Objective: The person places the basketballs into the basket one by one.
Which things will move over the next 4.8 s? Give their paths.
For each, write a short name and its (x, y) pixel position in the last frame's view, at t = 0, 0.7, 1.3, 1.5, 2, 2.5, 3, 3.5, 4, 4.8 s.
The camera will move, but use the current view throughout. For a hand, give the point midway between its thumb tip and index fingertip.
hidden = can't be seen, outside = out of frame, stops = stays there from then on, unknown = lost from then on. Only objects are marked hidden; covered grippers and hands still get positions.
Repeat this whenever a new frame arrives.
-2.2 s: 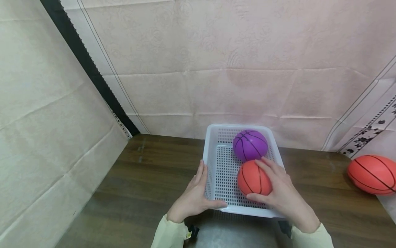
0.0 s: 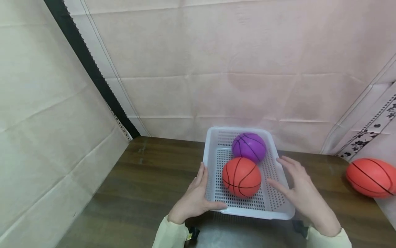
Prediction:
orange-red mini basketball: (373, 178) (373, 178) (373, 178) (373, 178) (372, 177) (371, 177) (371, 178) (369, 179) (366, 181) (366, 185)
right hand: (272, 170) (338, 150) (350, 155) (354, 156) (360, 160) (364, 164) (366, 166) (370, 168) (368, 171) (366, 177)

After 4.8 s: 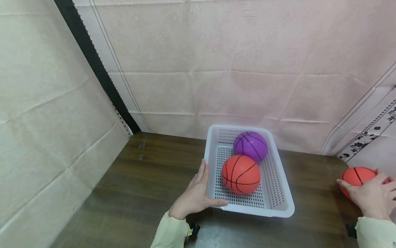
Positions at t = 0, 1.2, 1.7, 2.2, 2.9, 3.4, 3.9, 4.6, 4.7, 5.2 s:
orange-red mini basketball: (364, 185) (359, 183) (354, 177) (349, 172) (337, 167) (316, 168) (302, 171) (275, 180) (271, 182) (259, 178)
right hand: (364, 178) (361, 175) (358, 169) (353, 165) (337, 161) (314, 164) (299, 169) (268, 179) (264, 181) (260, 178)

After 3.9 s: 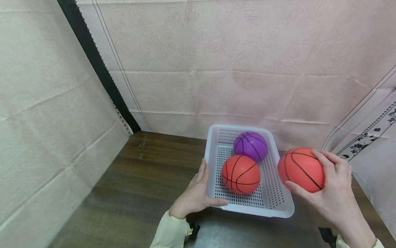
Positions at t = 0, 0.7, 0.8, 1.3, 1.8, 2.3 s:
orange-red mini basketball: (302, 171) (275, 180) (271, 182) (259, 178) (260, 184) (257, 186)
right hand: (299, 170) (269, 179) (265, 181) (260, 178) (260, 184) (260, 185)

